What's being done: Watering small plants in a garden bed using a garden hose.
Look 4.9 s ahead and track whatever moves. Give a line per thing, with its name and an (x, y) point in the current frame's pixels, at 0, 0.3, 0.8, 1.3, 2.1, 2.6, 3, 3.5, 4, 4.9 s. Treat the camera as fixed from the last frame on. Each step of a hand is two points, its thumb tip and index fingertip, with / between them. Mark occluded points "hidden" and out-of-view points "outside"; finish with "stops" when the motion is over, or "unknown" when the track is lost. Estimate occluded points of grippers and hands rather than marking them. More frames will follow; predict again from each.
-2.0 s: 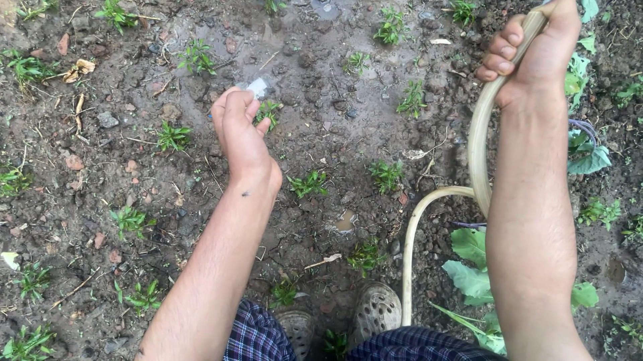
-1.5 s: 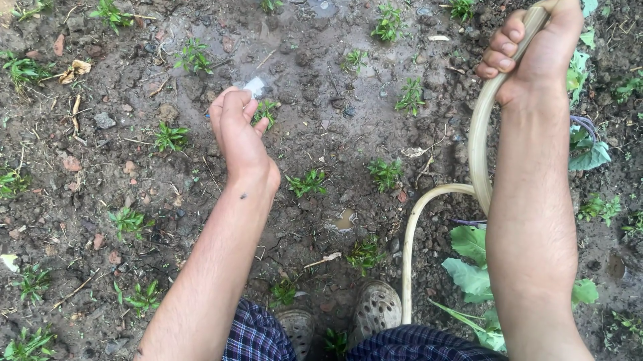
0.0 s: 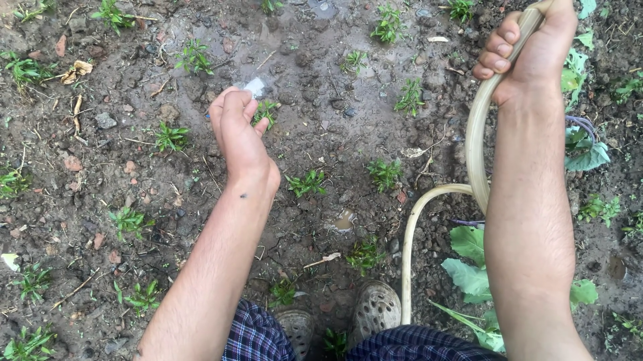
beige garden hose: (476, 178) (475, 180) (469, 180) (466, 182) (464, 185) (466, 187) (462, 187) (462, 187) (461, 189) (460, 199)
right hand: outside/(522, 41) (547, 1)/(518, 42) (532, 7)/(500, 50) (519, 20)/(497, 54) (507, 45)/(491, 71) (506, 51)/(490, 73) (489, 61)/(477, 82) (492, 57)/(477, 78) (484, 70)/(473, 90) (472, 107)/(465, 120)

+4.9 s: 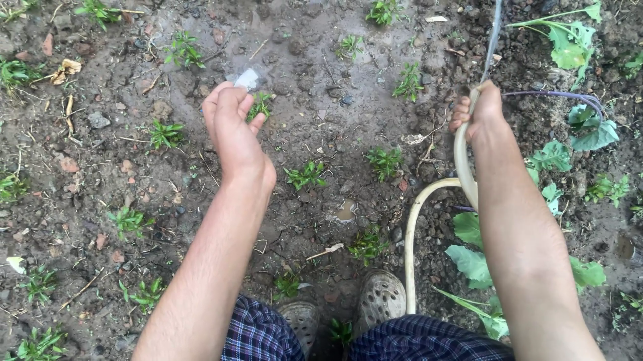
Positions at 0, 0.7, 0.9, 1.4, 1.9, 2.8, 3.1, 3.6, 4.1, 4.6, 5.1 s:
beige garden hose: (466, 180) (459, 190) (447, 192) (450, 199) (457, 199) (480, 190) (482, 190) (492, 195) (528, 239) outside hidden
left hand: (237, 89)/(229, 81) (238, 90)/(230, 80) (241, 89)/(232, 78) (253, 87)/(242, 76) (253, 88)/(244, 80) (254, 93)/(247, 85) (255, 94)/(247, 85) (258, 93)/(249, 82) (283, 91)/(273, 81) outside unknown
right hand: (479, 82)/(472, 97) (475, 99)/(467, 113) (472, 114)/(458, 126) (498, 99)/(479, 115) (509, 94)/(488, 110) (535, 52)/(504, 80) (539, 51)/(510, 79) (565, 46)/(527, 75) outside/(629, 122) outside unknown

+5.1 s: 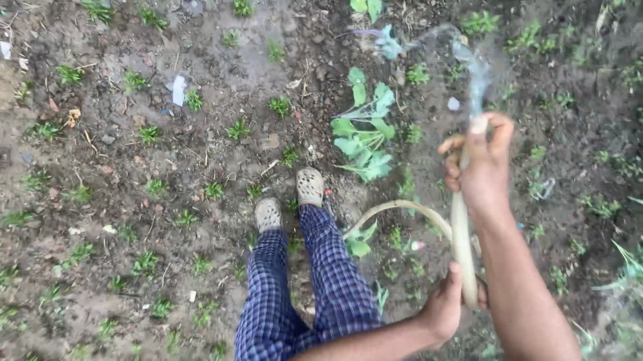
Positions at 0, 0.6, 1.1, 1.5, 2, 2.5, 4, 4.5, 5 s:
beige garden hose: (452, 239) outside outside outside outside outside outside outside outside
left hand: (447, 268)/(478, 295) outside outside outside (48, 179)/(54, 186) (78, 121)/(85, 130) (137, 143)/(141, 146) (113, 158)/(117, 161) (145, 295)/(150, 288)
right hand: (480, 122)/(479, 122) (552, 261)/(543, 248) outside (630, 334)/(616, 331) (566, 260)/(555, 258) outside outside/(596, 360) (617, 342)/(614, 338) (623, 309)/(605, 301)

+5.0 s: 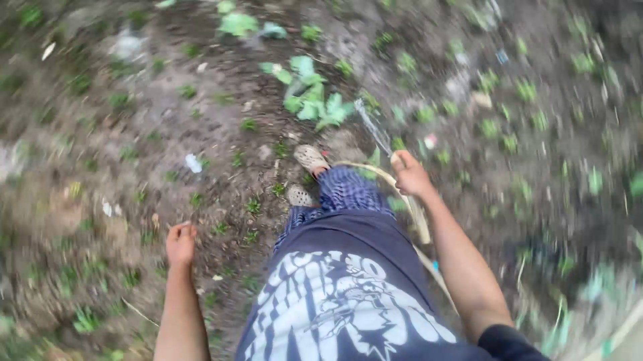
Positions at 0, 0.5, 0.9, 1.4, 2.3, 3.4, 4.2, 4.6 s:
beige garden hose: (418, 223) (392, 231) (287, 233) (243, 240) (224, 209) (231, 188) (227, 180) (227, 180)
left hand: (191, 225)/(193, 223) (240, 281)/(240, 281) (242, 308)/(245, 306) (241, 317)/(242, 313) (252, 293)/(252, 297) (181, 200)/(198, 180) (198, 201)/(209, 189) (179, 215)/(186, 204)
right hand: (395, 163)/(393, 162) (362, 187)/(356, 179) (284, 221)/(280, 216) (222, 236)/(221, 232) (184, 205)/(184, 202) (162, 206)/(162, 204) stops

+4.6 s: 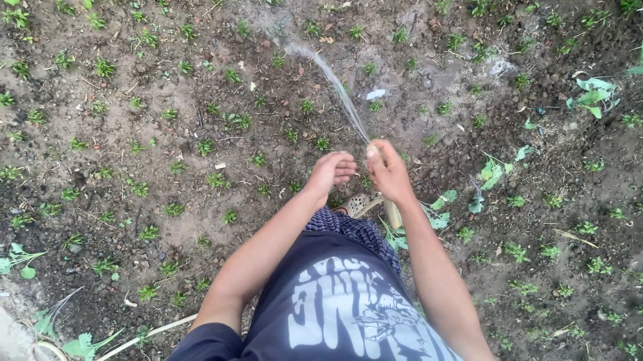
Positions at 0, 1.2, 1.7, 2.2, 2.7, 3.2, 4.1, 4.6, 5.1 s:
beige garden hose: (393, 215) (391, 192) (371, 178) (362, 177) hidden hidden (396, 184) (397, 183) (404, 190)
right hand: (369, 152)/(368, 148) (383, 132)/(381, 129) (374, 121)/(374, 119) (369, 134)/(367, 130) (383, 144)/(380, 139) (388, 147)/(386, 142) (388, 135)/(384, 132) (397, 114)/(392, 112) (399, 120)/(394, 116)

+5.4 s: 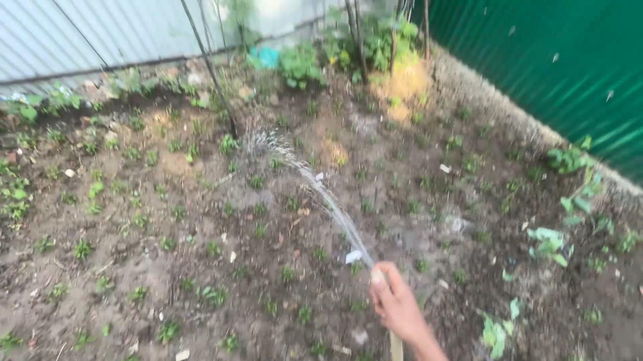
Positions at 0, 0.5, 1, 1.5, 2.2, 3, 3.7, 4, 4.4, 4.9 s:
beige garden hose: (396, 346) (378, 309) outside outside outside outside outside stops
right hand: (376, 277)/(372, 274) (349, 237)/(345, 233) (337, 286)/(335, 281) (318, 323)/(319, 315) (319, 325)/(319, 318) (382, 289)/(380, 287) (407, 308)/(406, 331) (413, 313)/(412, 332) (408, 316)/(410, 332) (413, 317)/(412, 333)

